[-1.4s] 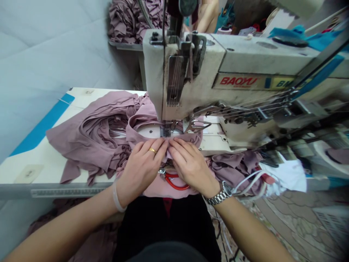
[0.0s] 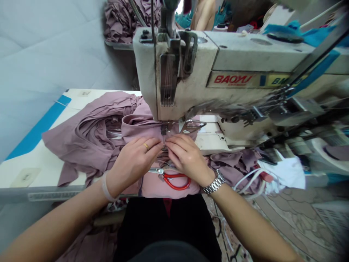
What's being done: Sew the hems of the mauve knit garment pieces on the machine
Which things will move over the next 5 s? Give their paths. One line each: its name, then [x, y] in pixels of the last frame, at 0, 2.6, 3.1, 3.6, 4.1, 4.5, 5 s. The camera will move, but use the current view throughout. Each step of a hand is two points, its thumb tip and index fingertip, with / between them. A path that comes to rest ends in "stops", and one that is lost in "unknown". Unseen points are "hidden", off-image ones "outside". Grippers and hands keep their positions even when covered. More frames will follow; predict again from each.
mauve knit garment piece: hidden [149, 125] [154, 139] [155, 138] [155, 138] [155, 137] [156, 131]
left hand: [159, 152]/[163, 145] [89, 109]/[86, 109] [147, 152]/[157, 146] [152, 157]/[164, 145] [157, 156]/[165, 143] [156, 155]/[164, 143] [156, 151]/[164, 138]
right hand: [170, 150]/[163, 145] [229, 148]/[233, 157] [184, 153]/[176, 147] [172, 159]/[169, 148] [167, 158]/[166, 149] [170, 156]/[165, 145] [168, 150]/[163, 138]

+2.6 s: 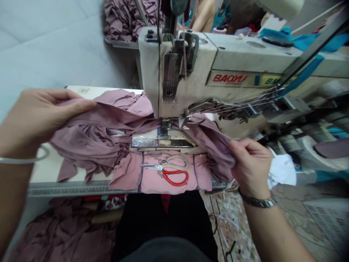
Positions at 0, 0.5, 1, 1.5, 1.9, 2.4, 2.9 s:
mauve knit garment piece: [150, 122] [155, 136] [155, 135] [155, 135] [155, 134] [156, 129] [156, 128]
left hand: [92, 105]/[88, 105] [148, 149]/[157, 143] [153, 154]/[164, 142] [157, 153]/[165, 140] [156, 151]/[164, 140] [156, 148]/[164, 136] [158, 150]/[163, 142]
right hand: [226, 145]/[230, 154] [183, 150]/[176, 144] [172, 155]/[169, 145] [167, 155]/[166, 146] [169, 153]/[165, 142] [168, 147]/[163, 135] [168, 146]/[163, 142]

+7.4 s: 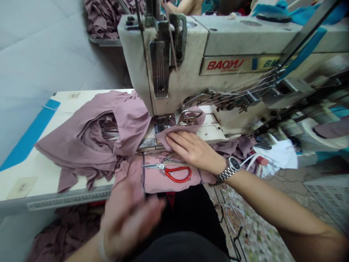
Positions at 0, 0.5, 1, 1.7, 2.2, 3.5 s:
left hand: [151, 189]/[153, 175] [121, 155]/[120, 154] [150, 150]/[158, 142] [154, 151]/[160, 139] [155, 150]/[161, 137] [158, 147]/[161, 139]
right hand: [179, 147]/[169, 141] [171, 152]/[163, 141] [180, 149]/[173, 141] [170, 150]/[163, 140] [169, 150]/[162, 141] [167, 144]/[161, 139]

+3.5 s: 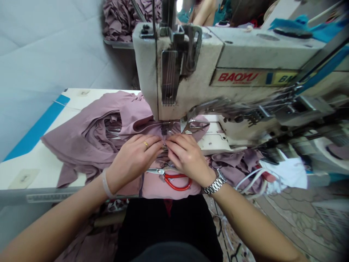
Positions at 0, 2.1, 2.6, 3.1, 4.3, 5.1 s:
mauve knit garment piece: hidden [142, 101] [140, 115] [154, 131] [151, 133] [153, 130]
right hand: [170, 149]/[164, 144] [195, 126]/[189, 124] [201, 127]/[206, 134] [178, 167]/[177, 162] [172, 158]/[167, 142] [171, 155]/[167, 141]

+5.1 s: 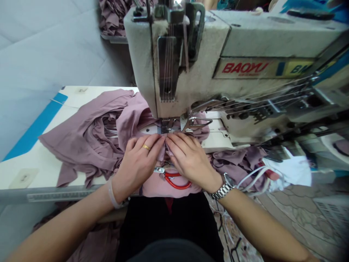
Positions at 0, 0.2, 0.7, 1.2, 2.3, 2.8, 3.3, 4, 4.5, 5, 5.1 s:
mauve knit garment piece: hidden hidden hidden hidden [132, 105] [139, 108] [148, 111] [156, 123] [153, 127] stops
left hand: [155, 152]/[164, 138] [156, 151]/[163, 137] [158, 154]/[163, 145] [164, 152]/[163, 137] [125, 105]/[123, 108] unknown
right hand: [171, 154]/[166, 139] [168, 152]/[165, 137] [170, 151]/[166, 146] [171, 144]/[164, 136] unknown

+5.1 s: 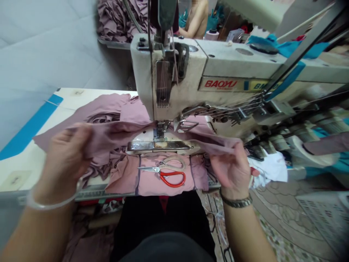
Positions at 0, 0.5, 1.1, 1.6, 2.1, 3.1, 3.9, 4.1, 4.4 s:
mauve knit garment piece: [150, 130] [154, 138] [153, 135] [152, 135] [153, 136] [153, 134] [153, 131] [153, 130] [153, 128]
left hand: [97, 125]/[104, 125] [144, 153]/[154, 147] [151, 150]/[164, 139] [152, 152]/[163, 140] [148, 153]/[156, 141] [152, 152]/[160, 139] [154, 151]/[159, 141] [154, 153]/[159, 145] [159, 151]/[159, 141]
right hand: [234, 145]/[228, 142] [181, 151]/[173, 146] [176, 150]/[167, 145] [178, 147]/[175, 146] [171, 155]/[166, 144] [168, 154]/[163, 141] [166, 150]/[160, 140] [166, 151]/[160, 146] [165, 146]/[159, 140]

